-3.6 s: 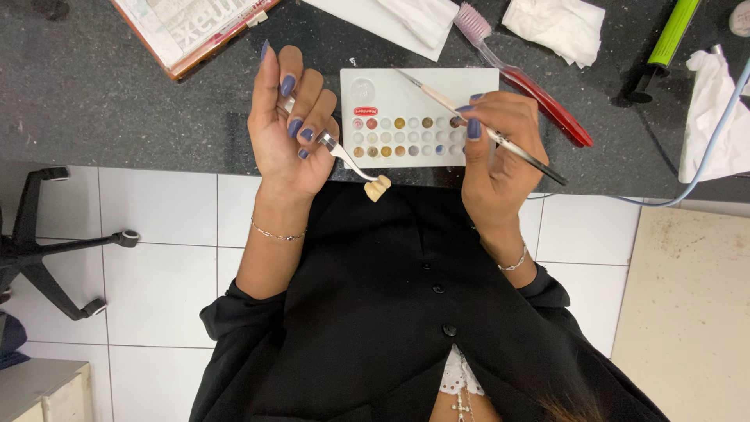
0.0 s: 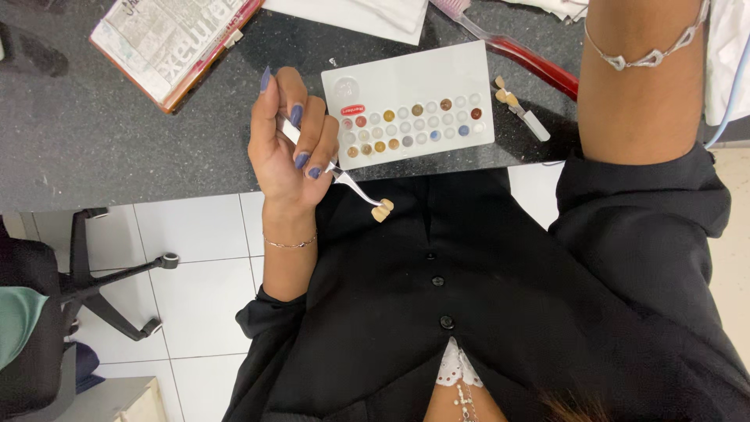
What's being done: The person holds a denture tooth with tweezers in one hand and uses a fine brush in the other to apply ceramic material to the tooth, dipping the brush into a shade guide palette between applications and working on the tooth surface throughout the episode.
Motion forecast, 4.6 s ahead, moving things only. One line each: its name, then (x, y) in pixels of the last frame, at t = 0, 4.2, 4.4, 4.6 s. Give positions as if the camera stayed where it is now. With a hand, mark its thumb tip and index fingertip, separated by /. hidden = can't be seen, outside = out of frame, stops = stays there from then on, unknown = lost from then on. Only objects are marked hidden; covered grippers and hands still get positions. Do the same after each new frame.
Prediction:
curved metal tweezers: (328, 168) (373, 170) (376, 165) (346, 171)
pair of denture teeth: (382, 210) (429, 206) (433, 199) (402, 209)
left hand: (260, 80)/(287, 122) (301, 89)/(330, 137) (302, 93)/(333, 138) (265, 102)/(297, 140)

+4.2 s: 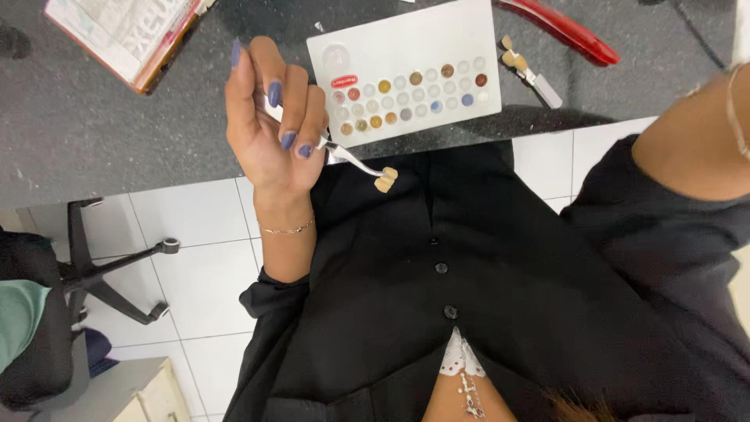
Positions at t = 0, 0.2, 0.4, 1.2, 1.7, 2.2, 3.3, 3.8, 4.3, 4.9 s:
curved metal tweezers: (322, 143) (326, 137) (295, 145) (275, 141) (268, 144) (267, 146) (262, 150) (256, 153) (257, 157) (258, 173)
pair of denture teeth: (386, 179) (390, 171) (358, 184) (349, 169) (340, 174) (340, 177) (334, 179) (328, 183) (328, 189) (323, 203)
fine white and black brush: hidden hidden (687, 122) (482, 95) (417, 65) (515, 40) (581, 5) (556, 8) (533, 196) (454, 279)
left hand: (229, 53)/(270, 108) (232, 58)/(275, 109) (195, 71)/(236, 113) (176, 75)/(224, 114) (169, 76)/(215, 120) (169, 77)/(210, 122) (164, 81)/(204, 126) (157, 82)/(197, 129) (153, 90)/(203, 132) (155, 105)/(212, 144)
right hand: outside outside (642, 120)/(652, 119) (489, 168)/(496, 138) (416, 82)/(408, 53) (502, 54)/(497, 31) (583, 37)/(576, 10) (577, 38)/(575, 15) (577, 250)/(573, 220) (512, 361)/(484, 293)

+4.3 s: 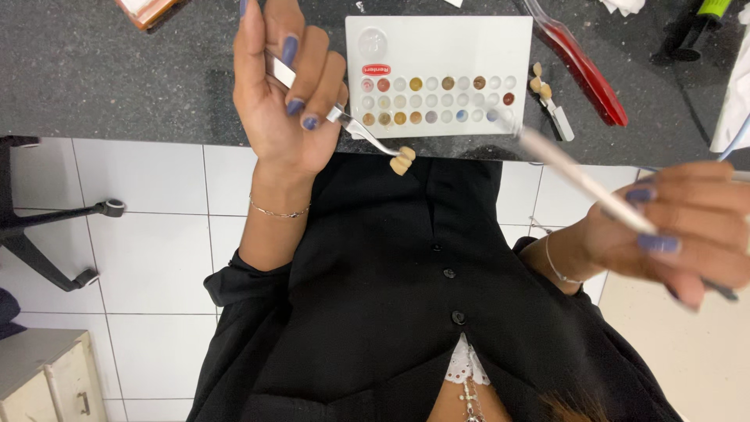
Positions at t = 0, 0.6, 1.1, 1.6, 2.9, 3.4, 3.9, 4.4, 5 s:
curved metal tweezers: (334, 113) (334, 129) (331, 134) (331, 138) (334, 144) stops
pair of denture teeth: (402, 161) (397, 174) (394, 178) (393, 181) (394, 187) stops
fine white and black brush: (609, 202) (529, 271) (532, 273) (532, 245) (532, 257) stops
left hand: (241, 11)/(287, 71) (243, 27)/(295, 86) (241, 34)/(292, 91) (243, 37)/(292, 94) (255, 44)/(295, 103) (259, 46)/(297, 101) unknown
right hand: (650, 258)/(649, 229) (595, 355)/(560, 288) (592, 356)/(559, 292) (583, 305)/(565, 257) (581, 311)/(551, 266) (576, 308)/(543, 264) (574, 305)/(544, 261) stops

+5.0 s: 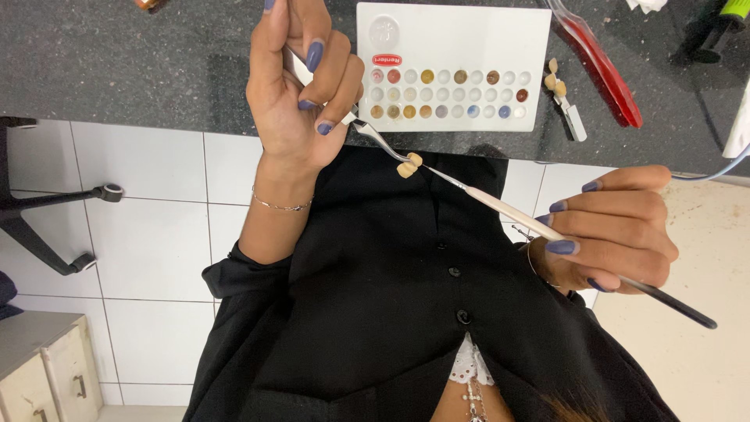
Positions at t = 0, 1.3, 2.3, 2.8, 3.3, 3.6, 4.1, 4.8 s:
curved metal tweezers: (348, 117) (346, 112) (348, 107) (350, 107) (351, 107) (351, 106) (341, 106) (334, 104)
fine white and black brush: (557, 238) (550, 238) (555, 234) (552, 237) (549, 237) (545, 238) (538, 241) (532, 237)
left hand: (267, 2)/(307, 69) outside/(306, 64) outside/(307, 51) outside/(310, 54) outside/(311, 57) outside/(309, 53) outside/(299, 53) outside/(291, 52)
right hand: (600, 287)/(566, 245) (593, 292)/(562, 245) (595, 283)/(569, 243) (594, 291)/(560, 242) (588, 289)/(558, 243) (587, 292)/(554, 244) (575, 291)/(548, 245) (564, 293)/(541, 243)

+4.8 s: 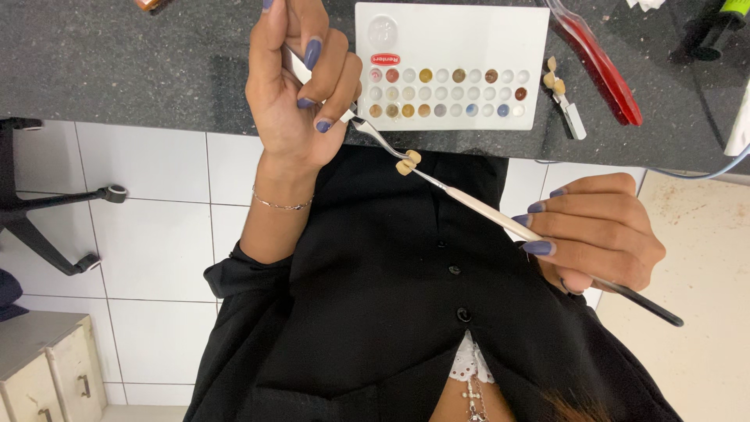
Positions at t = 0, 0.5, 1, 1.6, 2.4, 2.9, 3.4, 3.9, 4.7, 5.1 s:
curved metal tweezers: (346, 114) (345, 114) (347, 116) (348, 115) (350, 116) (348, 117) (359, 122) (351, 122) (348, 124) (345, 126)
fine white and black brush: (534, 239) (535, 239) (558, 234) (549, 232) (634, 207) (612, 158) (588, 106) (564, 51) (539, 53) (532, 50)
left hand: (266, 2)/(306, 66) (264, 3)/(305, 65) (267, 4)/(307, 71) (269, 5)/(307, 67) (271, 8)/(308, 65) (283, 23)/(306, 76) (296, 29)/(316, 80) (288, 27)/(309, 75) (285, 32)/(306, 74) (269, 40)/(289, 105)
right hand: (565, 292)/(543, 244) (569, 291)/(544, 245) (598, 282)/(575, 245) (581, 281)/(559, 239) (669, 231)/(655, 217) outside/(624, 14) outside/(691, 13) (567, 65)/(566, 50) (554, 70)/(546, 50) (541, 72)/(532, 53)

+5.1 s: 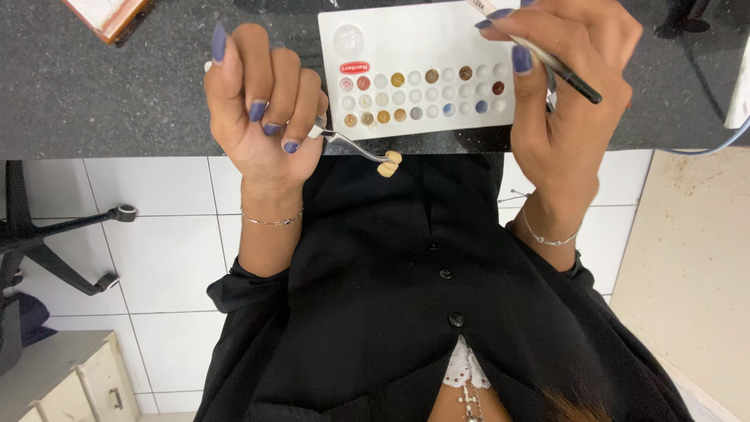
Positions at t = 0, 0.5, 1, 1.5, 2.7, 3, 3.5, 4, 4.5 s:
curved metal tweezers: (315, 130) (308, 134) (308, 135) (308, 133) (314, 129) (317, 122) (322, 114) stops
fine white and black brush: (506, 28) (650, 47) (627, 125) (626, 126) (626, 131) (625, 147) (522, 233) (518, 237) (513, 239)
left hand: (219, 47)/(254, 114) (210, 52)/(248, 86) (214, 51)/(248, 87) (217, 47)/(248, 85) (226, 41)/(258, 91) (231, 35)/(265, 87) (238, 23)/(273, 76) stops
right hand: (519, 51)/(507, 31) (624, 80)/(651, 48) (586, 137)/(578, 109) (575, 136)/(572, 109) (594, 139)/(584, 117) (615, 163)/(613, 146) (494, 256)/(491, 214) (484, 254)/(487, 215) (483, 262)/(488, 220)

